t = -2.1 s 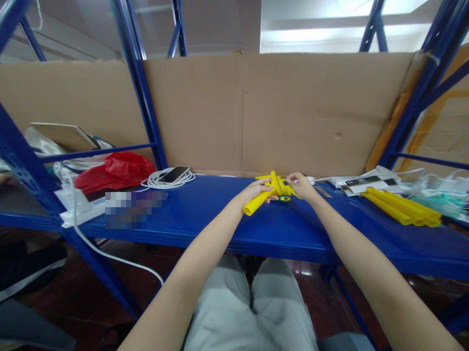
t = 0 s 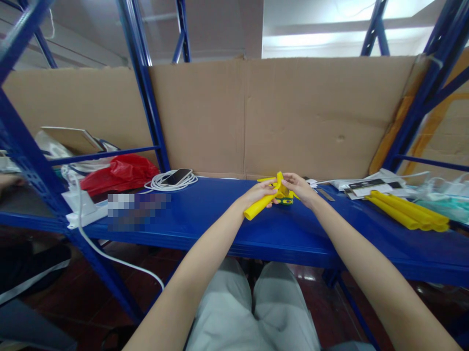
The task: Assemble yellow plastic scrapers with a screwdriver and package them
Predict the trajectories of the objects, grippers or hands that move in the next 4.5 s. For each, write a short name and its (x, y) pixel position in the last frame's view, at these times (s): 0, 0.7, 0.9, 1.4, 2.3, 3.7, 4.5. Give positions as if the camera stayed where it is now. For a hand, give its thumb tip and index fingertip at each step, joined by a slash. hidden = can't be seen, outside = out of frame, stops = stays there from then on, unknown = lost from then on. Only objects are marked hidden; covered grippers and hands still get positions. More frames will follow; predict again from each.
green and yellow screwdriver: (283, 202) (277, 201) (277, 200) (285, 187) (294, 173) (291, 176) (288, 178)
left hand: (278, 192)/(280, 179) (264, 184)/(259, 175) (262, 184)/(257, 175) stops
right hand: (279, 180)/(280, 177) (278, 199)/(280, 198) (282, 205)/(279, 199) (283, 188)/(284, 186) (298, 164)/(302, 168) (295, 168)/(300, 171) (290, 173)/(293, 180)

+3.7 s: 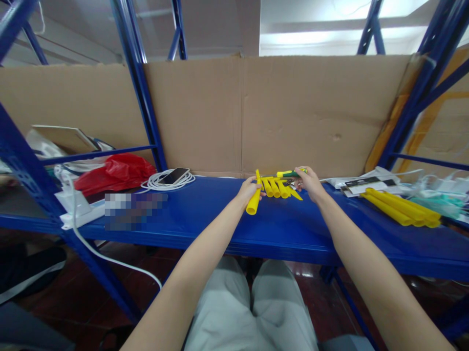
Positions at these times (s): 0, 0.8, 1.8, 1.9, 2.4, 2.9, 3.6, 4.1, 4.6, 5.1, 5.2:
right hand: (292, 166)/(297, 170) (288, 171)/(290, 179) (284, 173)/(289, 178) (285, 173)/(290, 181) (287, 173)/(290, 181) (285, 173)/(288, 178) (285, 174)/(288, 182) (285, 175)/(289, 180) (282, 177)/(288, 179) (285, 172)/(291, 178) (287, 172)/(292, 178)

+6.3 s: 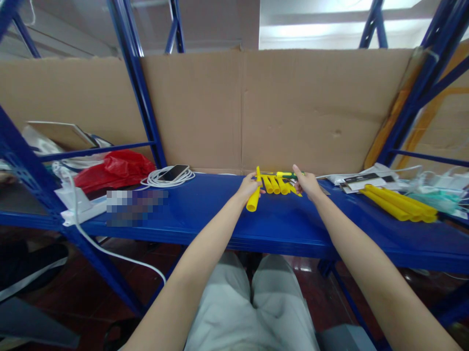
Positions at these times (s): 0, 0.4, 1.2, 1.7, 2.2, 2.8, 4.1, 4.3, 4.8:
yellow plastic scraper: (255, 194) (254, 194) (255, 195) (254, 196) (255, 193) (254, 193) (257, 196) (261, 195) (266, 198)
green and yellow screwdriver: (286, 175) (284, 175) (286, 175) (288, 178) (291, 175) (281, 190) (304, 197) stops
left hand: (261, 184)/(258, 172) (259, 183)/(256, 173) (261, 184)/(257, 173) (261, 184)/(259, 169) (258, 178)/(254, 163) (256, 180)/(253, 169) (261, 187)/(257, 174) (266, 189)/(262, 176) (271, 190)/(268, 181)
right hand: (292, 166)/(295, 181) (289, 171)/(290, 175) (292, 166)/(293, 177) (295, 169)/(294, 180) (298, 169)/(297, 179) (281, 182)/(287, 190) (301, 193)/(301, 191) stops

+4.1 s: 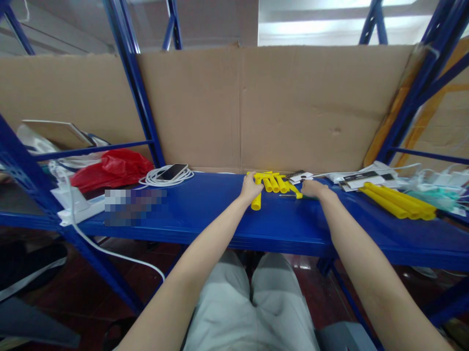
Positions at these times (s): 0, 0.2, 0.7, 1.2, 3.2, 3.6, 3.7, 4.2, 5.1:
yellow plastic scraper: (256, 195) (260, 194) (265, 197) (264, 197) (263, 199) (262, 198) (261, 198) (256, 201) (245, 186)
black and white packaging card: (299, 177) (299, 177) (299, 177) (298, 178) (297, 158) (294, 166) (291, 166) (277, 171) (273, 165)
left hand: (260, 186)/(256, 172) (265, 187)/(261, 175) (271, 189)/(267, 180) (269, 190)/(268, 181) (260, 188)/(258, 178) (263, 189)/(257, 180) (264, 190)/(258, 180) (264, 192)/(260, 186) (234, 175)/(237, 175)
right hand: (300, 191)/(300, 190) (301, 191)/(298, 192) (299, 189)/(298, 191) (307, 185)/(302, 183) (303, 157)/(314, 152) (298, 164)/(303, 161) (296, 164)/(303, 161) (288, 171)/(294, 167) (283, 170)/(286, 168)

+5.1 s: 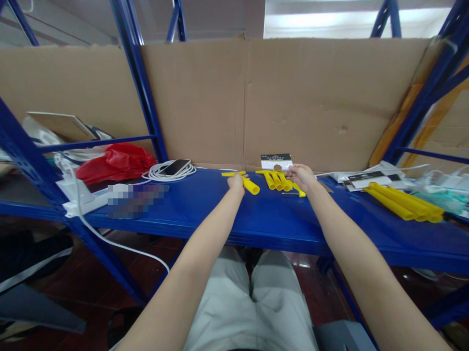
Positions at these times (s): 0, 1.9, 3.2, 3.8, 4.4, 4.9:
yellow plastic scraper: (247, 183) (271, 195) (285, 192) (285, 192) (283, 194) (282, 195)
black and white packaging card: (276, 163) (261, 172) (266, 175) (266, 181) (259, 179) (255, 180)
right hand: (286, 168)/(290, 166) (273, 174)/(275, 172) (279, 173)/(281, 170) (277, 176)/(279, 174) (264, 186)/(267, 177) (262, 187)/(261, 184)

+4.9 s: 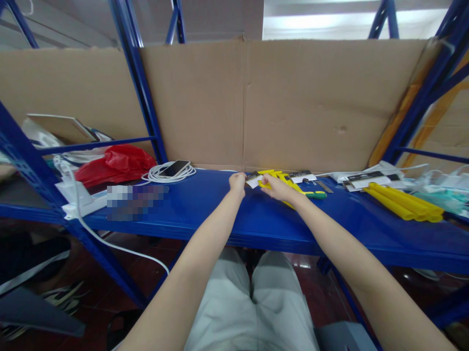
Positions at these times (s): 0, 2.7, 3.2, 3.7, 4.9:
yellow plastic scraper: (282, 196) hidden hidden (406, 198) (406, 198)
black and white packaging card: (254, 180) hidden (373, 180) stops
yellow plastic scraper: hidden (269, 180) (269, 180) (269, 180) (259, 181)
left hand: (247, 176)/(245, 173) (246, 180)/(241, 175) (246, 180)/(243, 176) (247, 181)/(244, 176) (258, 186)/(255, 182)

